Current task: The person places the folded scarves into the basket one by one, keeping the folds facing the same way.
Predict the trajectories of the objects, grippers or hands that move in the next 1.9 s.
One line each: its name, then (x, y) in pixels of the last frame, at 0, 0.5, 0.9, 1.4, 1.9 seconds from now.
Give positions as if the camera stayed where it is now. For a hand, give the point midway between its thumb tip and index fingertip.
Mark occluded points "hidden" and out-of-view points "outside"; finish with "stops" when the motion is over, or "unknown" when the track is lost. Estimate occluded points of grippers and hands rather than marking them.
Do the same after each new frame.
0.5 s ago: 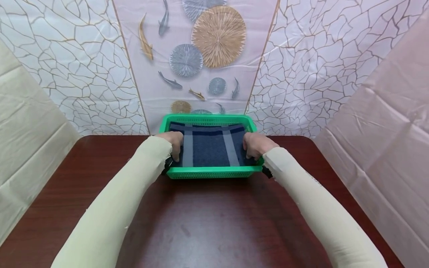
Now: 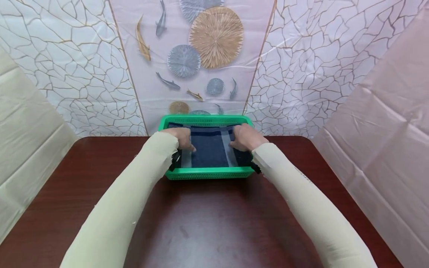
left hand: (197, 144) (202, 144) (198, 142) (198, 148) (183, 177)
right hand: (236, 144) (226, 142) (226, 143) (232, 148) (234, 167)

